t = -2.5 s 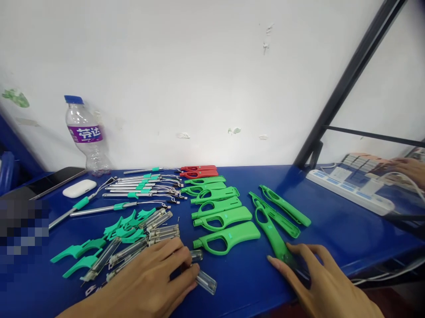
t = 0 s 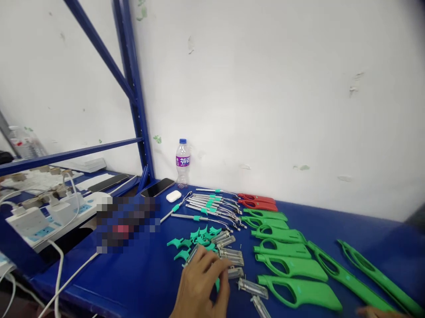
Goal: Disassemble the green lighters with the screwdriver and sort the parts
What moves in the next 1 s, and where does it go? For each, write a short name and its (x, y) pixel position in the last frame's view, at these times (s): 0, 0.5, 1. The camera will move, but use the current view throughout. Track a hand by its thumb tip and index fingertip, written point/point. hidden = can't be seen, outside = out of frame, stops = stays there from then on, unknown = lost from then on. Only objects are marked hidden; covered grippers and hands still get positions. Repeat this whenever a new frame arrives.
left hand: (219, 265)/(232, 264) (169, 210)/(171, 219) (153, 203)/(157, 213)

